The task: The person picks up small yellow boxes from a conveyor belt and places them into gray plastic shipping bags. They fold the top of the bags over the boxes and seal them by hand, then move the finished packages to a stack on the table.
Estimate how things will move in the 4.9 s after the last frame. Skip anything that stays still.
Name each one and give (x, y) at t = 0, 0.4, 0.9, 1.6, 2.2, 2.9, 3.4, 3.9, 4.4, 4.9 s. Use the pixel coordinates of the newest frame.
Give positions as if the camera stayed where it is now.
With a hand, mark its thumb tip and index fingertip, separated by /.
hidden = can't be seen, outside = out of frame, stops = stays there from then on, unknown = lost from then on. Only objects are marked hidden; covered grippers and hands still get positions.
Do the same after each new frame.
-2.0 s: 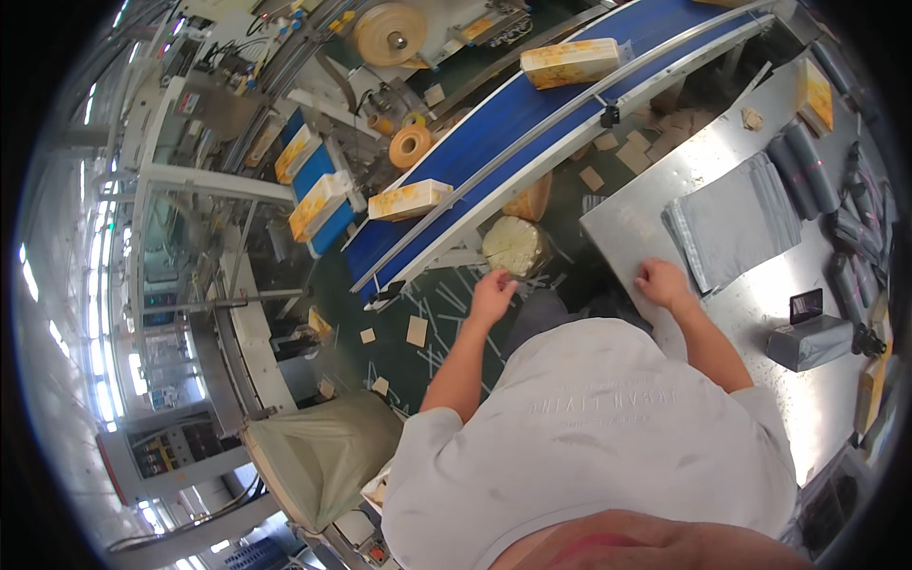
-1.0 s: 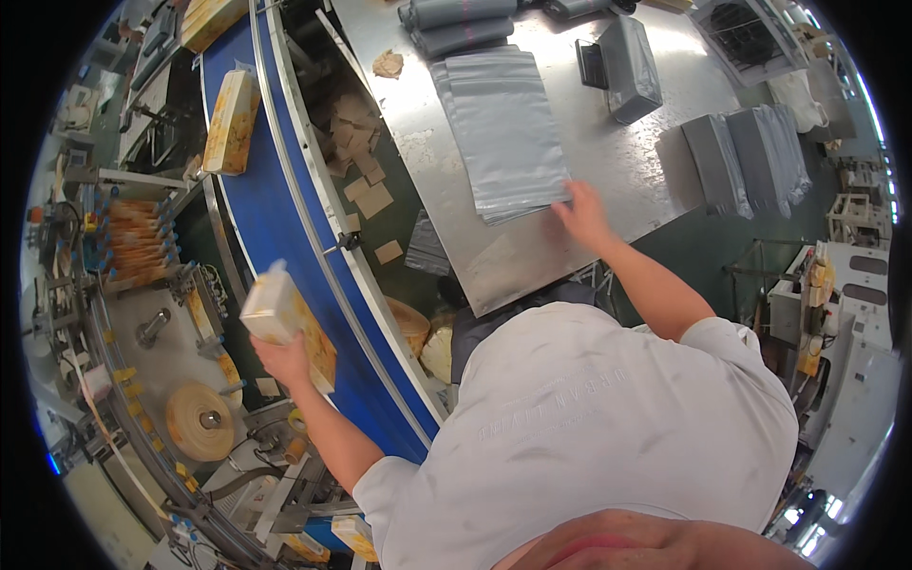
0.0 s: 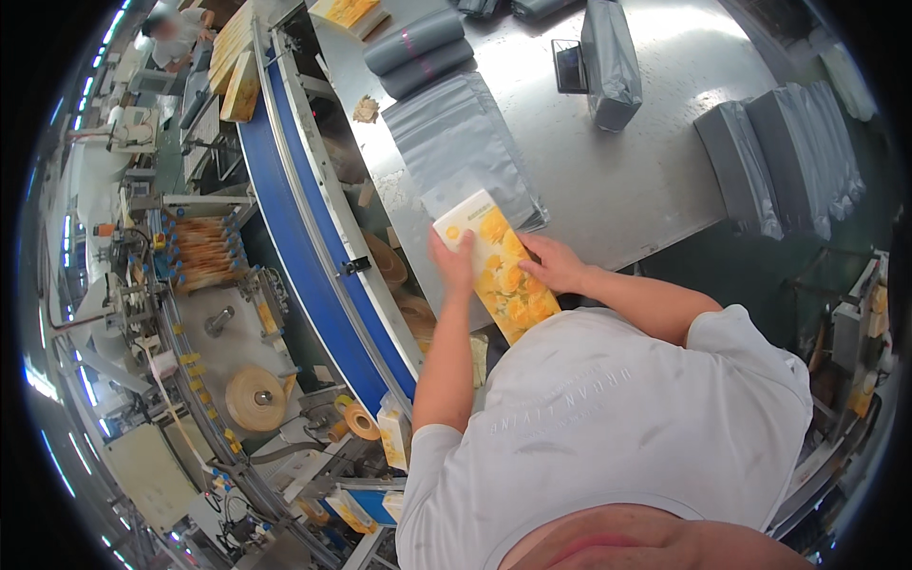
gray plastic shipping bag: (463, 150) (447, 149) (448, 154) (486, 164) (474, 179) (478, 191) (465, 178) (459, 167) (548, 180) (707, 158)
left hand: (468, 234)/(439, 221) (463, 235)/(454, 214) (482, 220)/(457, 215) (472, 251)/(467, 246) (480, 287)/(477, 287) (470, 294)/(466, 280) (463, 278)/(466, 273) (439, 224)/(442, 233) (540, 269)/(537, 242) (522, 271)/(519, 262)
right hand: (522, 263)/(516, 239) (517, 224)/(503, 210) (533, 229)/(498, 208) (530, 245)/(538, 243) (506, 287)/(504, 281) (668, 333)/(671, 331) (545, 244)/(536, 243) (512, 195)/(520, 197) (588, 217)/(584, 196) (704, 201)/(719, 180)

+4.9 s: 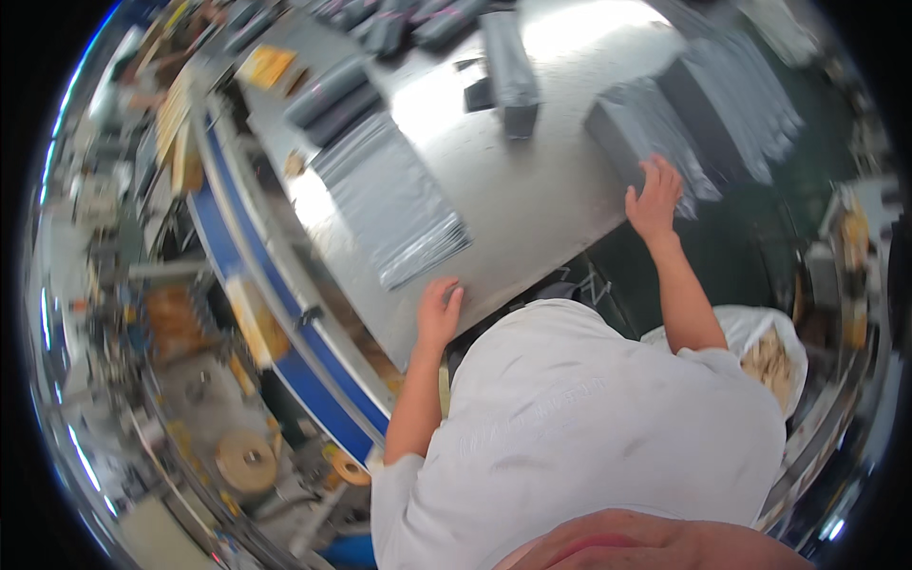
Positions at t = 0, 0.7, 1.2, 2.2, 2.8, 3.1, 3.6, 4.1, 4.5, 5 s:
yellow floral box: hidden (315, 423) (247, 378) (402, 289) (399, 291) (438, 319) hidden hidden hidden hidden
gray plastic shipping bag: (389, 199) (389, 199) (389, 199) (378, 173) (376, 181) (427, 224) (414, 201) (424, 209) (418, 218) (410, 187)
left hand: (462, 290)/(458, 281) (351, 423)/(326, 423) (278, 370)/(258, 379) (414, 248)/(398, 229) (390, 249)/(387, 246) (432, 311)/(429, 307) (435, 306)/(434, 308) (441, 312)/(440, 310) (426, 303)/(435, 289) (412, 264)/(409, 269)
right hand: (635, 189)/(646, 164) (514, 255)/(504, 234) (500, 250)/(494, 232) (449, 227)/(422, 203) (451, 221)/(454, 219) (504, 289)/(507, 287) (470, 294)/(465, 286) (513, 305)/(516, 300) (551, 267)/(531, 261) (476, 219)/(481, 220)

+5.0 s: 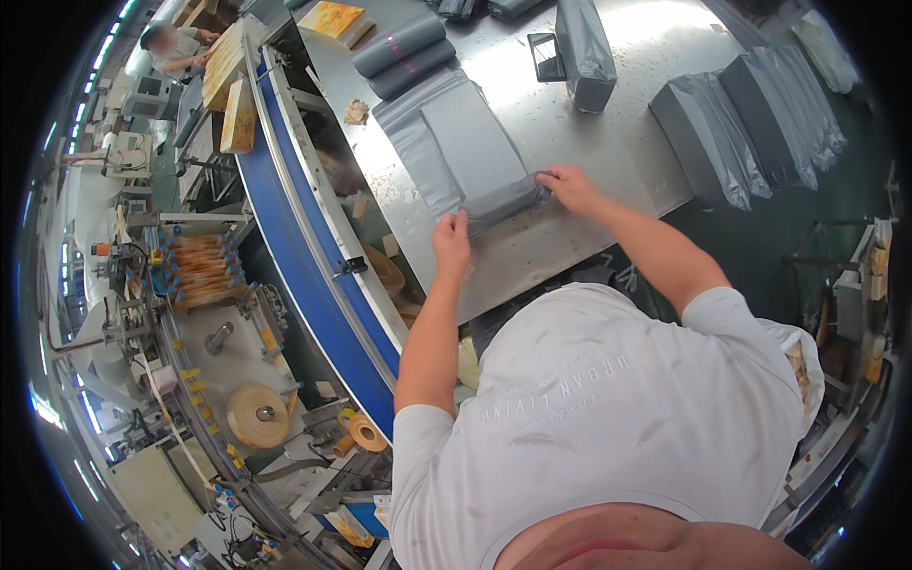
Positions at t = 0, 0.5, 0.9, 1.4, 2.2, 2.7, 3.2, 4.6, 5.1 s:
yellow floral box: hidden hidden hidden hidden (393, 416) (401, 256) (490, 244) (505, 236) (512, 236)
gray plastic shipping bag: (473, 147) (475, 150) (656, 168) (666, 157) stops
gray plastic shipping bag: hidden hidden (459, 152) (459, 152) (459, 152) (459, 152) (442, 133) (442, 137) (465, 127)
left hand: (469, 222)/(466, 227) (508, 215)/(478, 196) (551, 264)/(554, 251) (489, 276)/(489, 268) (403, 414)/(379, 411) (390, 258)/(371, 243) (445, 199)/(416, 187) (471, 208)/(464, 199) (460, 197)/(452, 195)
right hand: (538, 184)/(542, 186) (514, 179)/(523, 168) (683, 218)/(697, 193) (581, 210)/(574, 191) (532, 229)/(526, 225) (483, 247)/(475, 215) (510, 193)/(494, 170) (512, 175)/(514, 174) (532, 188)/(537, 186)

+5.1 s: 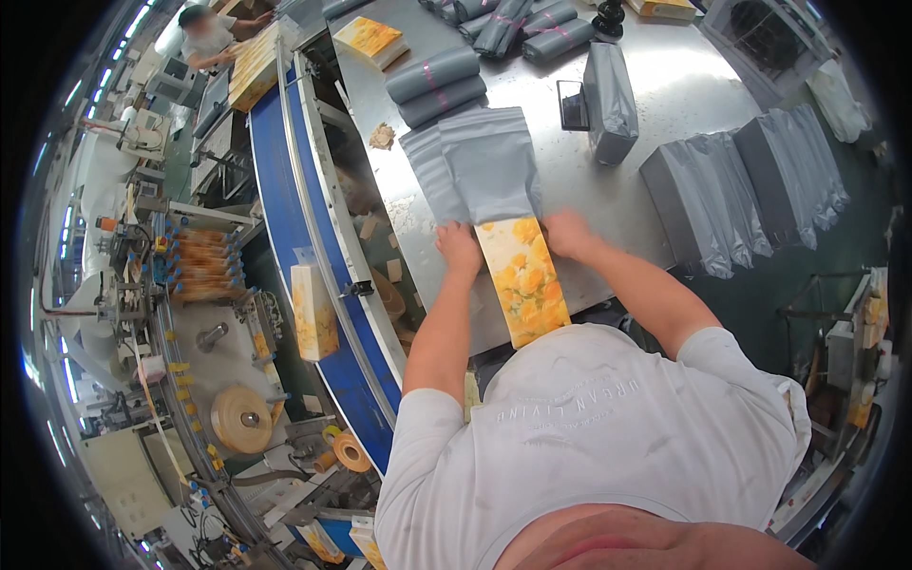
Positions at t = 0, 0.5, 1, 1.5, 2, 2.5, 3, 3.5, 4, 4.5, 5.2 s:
yellow floral box: hidden hidden hidden hidden hidden hidden hidden (379, 486) (370, 443) (322, 301) (528, 286)
gray plastic shipping bag: (489, 167) (485, 214) (482, 211) (487, 223) (480, 204) (484, 201) (656, 216) (647, 223) stops
gray plastic shipping bag: hidden hidden hidden hidden hidden hidden (478, 191) (478, 191) (478, 191) (478, 191) (469, 172)
left hand: (476, 235)/(467, 232) (496, 311)/(489, 314) (496, 313)/(494, 312) (487, 320)/(492, 308) (481, 282)/(477, 286) (509, 267)/(484, 246) (565, 312)/(567, 303) (438, 336)/(433, 327) (389, 443)/(371, 436) (361, 310)/(333, 290) (489, 253)/(482, 229)
right hand: (546, 233)/(550, 232) (572, 285)/(575, 285) (506, 312)/(508, 308) (639, 317)/(630, 310) (553, 248)/(557, 250) (531, 234)/(534, 220) (656, 284)/(663, 259) (577, 254)/(576, 227) (579, 242)/(571, 231) (536, 262)/(536, 232) (532, 244)/(517, 216)

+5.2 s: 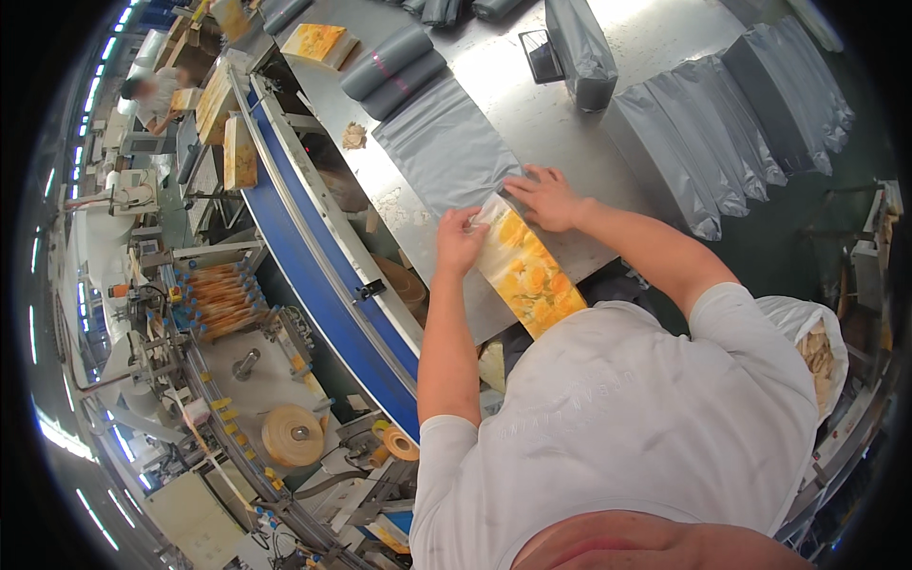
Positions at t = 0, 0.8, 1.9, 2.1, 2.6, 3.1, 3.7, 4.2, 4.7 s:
yellow floral box: hidden hidden hidden hidden hidden hidden hidden (382, 411) (351, 357)
gray plastic shipping bag: (449, 150) (446, 161) (487, 180) (491, 184) (478, 178) (472, 159) (582, 164) (606, 191) (617, 177)
thin adhesive liner strip: hidden hidden (511, 280) (590, 261) hidden hidden hidden hidden hidden
left hand: (488, 229)/(476, 205) (475, 236)/(469, 234) (509, 285)/(507, 283) (516, 291)/(512, 290) (497, 272)/(503, 263) (470, 220)/(470, 237) (570, 269)/(571, 249) (532, 279)/(532, 270) (386, 372)/(358, 369)
right hand: (531, 211)/(509, 185) (533, 203)/(535, 201) (521, 274)/(521, 270) (622, 280)/(623, 275) (576, 225)/(555, 229) (532, 173)/(540, 179) (631, 228)/(628, 198) (574, 221)/(568, 189) (552, 239)/(529, 213)

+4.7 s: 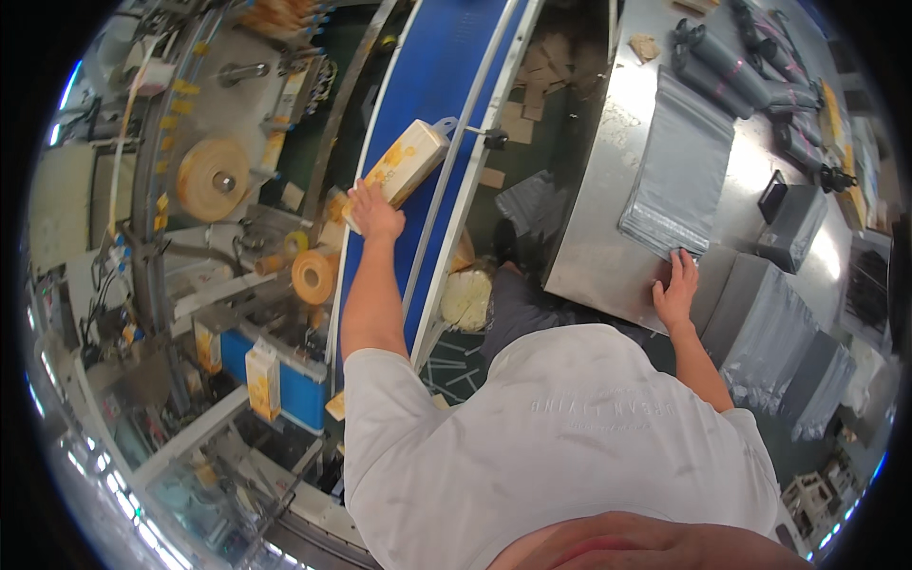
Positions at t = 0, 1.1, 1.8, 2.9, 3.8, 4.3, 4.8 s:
yellow floral box: (399, 171) (692, 278) (706, 295) (674, 286) hidden hidden hidden
gray plastic shipping bag: (680, 168) (680, 168) (695, 149) (680, 157) (682, 194) (675, 201) (673, 209)
left hand: (398, 213)/(373, 184) (653, 213)/(639, 171) (671, 214)/(664, 178) (628, 202)/(621, 193) (614, 269)/(610, 265) (619, 280)/(616, 277) (593, 276)/(599, 267)
right hand: (662, 282)/(674, 252) (672, 258)/(681, 236) (688, 260)/(697, 221) (681, 249)/(679, 248) (630, 277)/(632, 271) (658, 329)/(659, 326) (647, 414)/(647, 407)

